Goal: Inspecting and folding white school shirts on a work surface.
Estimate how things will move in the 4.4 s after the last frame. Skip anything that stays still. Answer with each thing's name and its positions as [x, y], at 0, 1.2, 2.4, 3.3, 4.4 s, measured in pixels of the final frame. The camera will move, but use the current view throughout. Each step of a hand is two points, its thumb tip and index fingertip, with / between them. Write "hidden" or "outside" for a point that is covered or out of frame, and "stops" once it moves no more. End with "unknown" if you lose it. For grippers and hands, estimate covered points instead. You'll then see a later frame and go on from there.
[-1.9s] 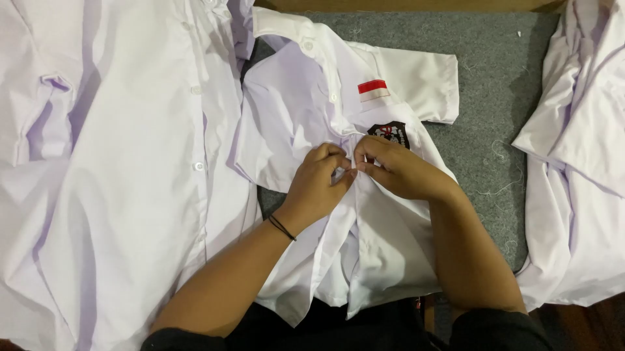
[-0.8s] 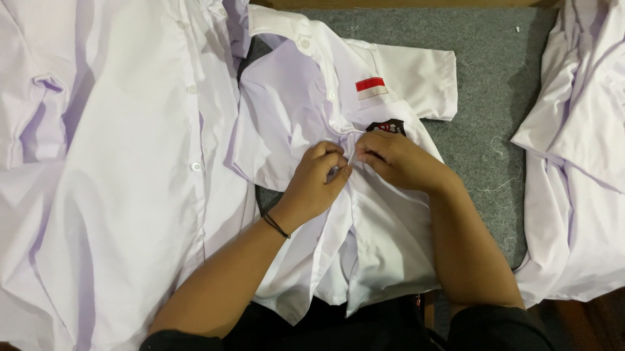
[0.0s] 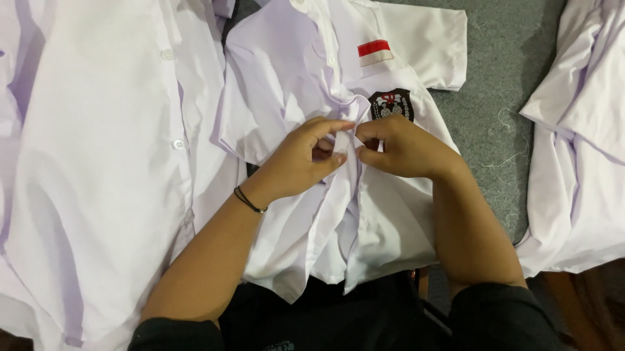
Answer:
left hand: [341, 156]/[352, 124] [345, 136]/[344, 114] [328, 127]/[330, 109] [333, 138]/[329, 121] [334, 133]/[322, 144]
right hand: [355, 150]/[362, 152] [347, 128]/[351, 123] [335, 130]/[337, 121] [332, 139]/[335, 130] [341, 132]/[344, 136]

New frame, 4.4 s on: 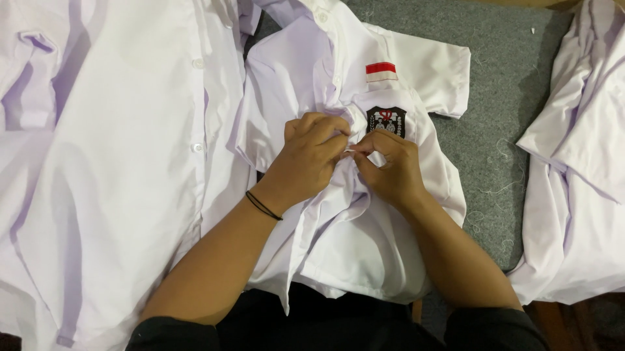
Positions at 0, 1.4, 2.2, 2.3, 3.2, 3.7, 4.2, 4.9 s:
left hand: [347, 148]/[336, 158] [331, 144]/[333, 148] [341, 157]/[350, 140] [343, 161]/[352, 141] [350, 186]/[352, 143] [348, 179]/[348, 138] [339, 168]/[347, 132] [343, 166]/[350, 137]
right hand: [354, 148]/[356, 152] [378, 130]/[401, 149] [360, 165]/[372, 179] [361, 158]/[366, 170] [351, 182]/[354, 174] [345, 180]/[349, 176] [349, 168]/[357, 165] [355, 158]/[361, 161]

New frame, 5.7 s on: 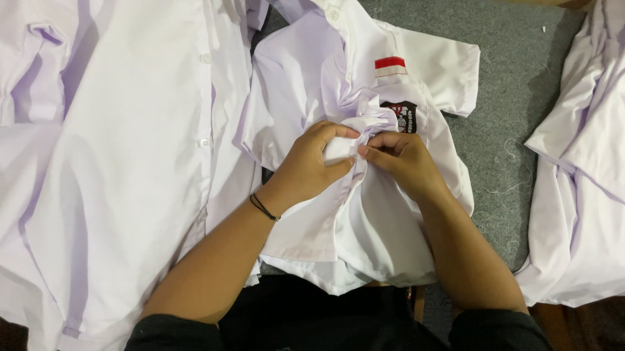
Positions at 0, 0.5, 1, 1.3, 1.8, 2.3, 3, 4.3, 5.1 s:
left hand: [350, 160]/[355, 134] [350, 158]/[355, 132] [349, 159]/[356, 132] [348, 157]/[355, 131] [349, 160]/[357, 130] [350, 160]/[356, 130] [353, 159]/[355, 131] [356, 162]/[361, 148] [345, 153]/[362, 161]
right hand: [361, 155]/[364, 157] [360, 154]/[364, 155] [361, 154]/[364, 154] [361, 153]/[365, 153] [361, 155]/[363, 155] [364, 157]/[365, 154] [360, 165]/[365, 156] [362, 168]/[360, 166] [368, 164]/[363, 164]

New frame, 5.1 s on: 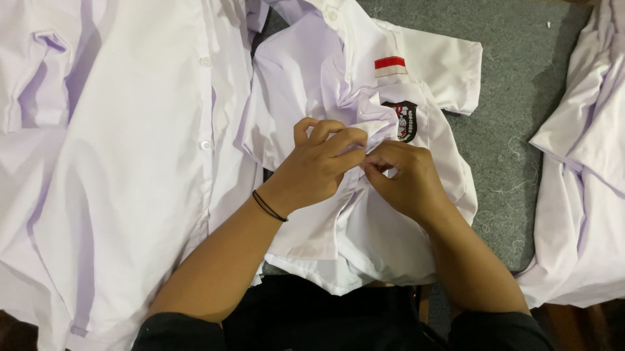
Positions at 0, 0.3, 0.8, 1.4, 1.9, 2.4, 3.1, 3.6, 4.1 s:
white short-sleeved school shirt with flag patch and badge: [363, 141] [363, 142] [364, 141] [365, 140] [383, 153] [387, 162] [393, 169] [400, 159] [398, 164]
left hand: [345, 154]/[363, 162] [345, 153]/[364, 165] [349, 155]/[366, 167] [358, 157]/[361, 162] [369, 200]/[367, 201] [389, 306]/[387, 303] [371, 300]/[407, 287] [380, 300]/[391, 302] [399, 310]/[388, 286]
right hand: [369, 164]/[364, 164] [373, 162]/[372, 166] [365, 162]/[366, 163] [366, 167]/[367, 163] [467, 80]/[494, 74] [539, 81]/[546, 81] [386, 46]/[410, 64] outside/[428, 5] [412, 51]/[422, 75]

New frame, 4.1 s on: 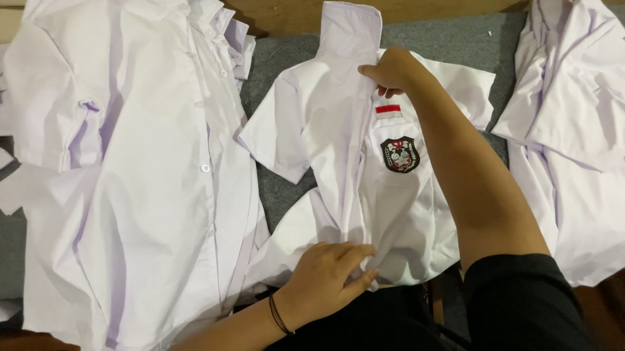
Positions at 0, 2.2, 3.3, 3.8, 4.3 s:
white short-sleeved school shirt with flag patch and badge: [363, 158] [372, 155] [360, 190] [358, 179] [362, 176]
left hand: [376, 276]/[366, 259] [312, 271]/[299, 286] [341, 123]/[322, 89] [338, 133]/[352, 105] [349, 132]/[363, 98]
right hand: [365, 69]/[378, 86] [438, 4]/outside [324, 170]/[322, 154] [374, 120]/[390, 64] [377, 119]/[366, 110]

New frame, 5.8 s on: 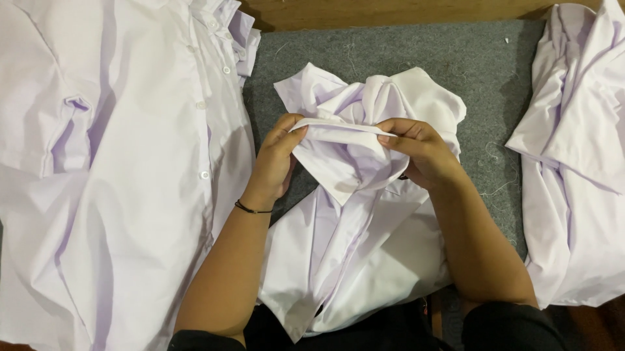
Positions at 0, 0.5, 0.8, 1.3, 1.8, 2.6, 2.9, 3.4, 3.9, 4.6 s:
left hand: [304, 127]/[312, 130] [277, 111]/[282, 112] [279, 109]/[285, 112] [284, 114]/[291, 113] [326, 145]/[336, 134] [301, 122]/[306, 122] [295, 120]/[299, 118] [296, 120]/[302, 119] [315, 136]/[308, 117] [310, 136]/[313, 125]
right hand: [383, 141]/[375, 139] [369, 152]/[361, 150] [379, 132]/[373, 124] [376, 148]/[368, 126] [371, 140]/[363, 134] [365, 149]/[367, 158] [358, 160]/[357, 166] [349, 161]/[379, 131] [391, 152]/[388, 161] [367, 137]/[365, 126]

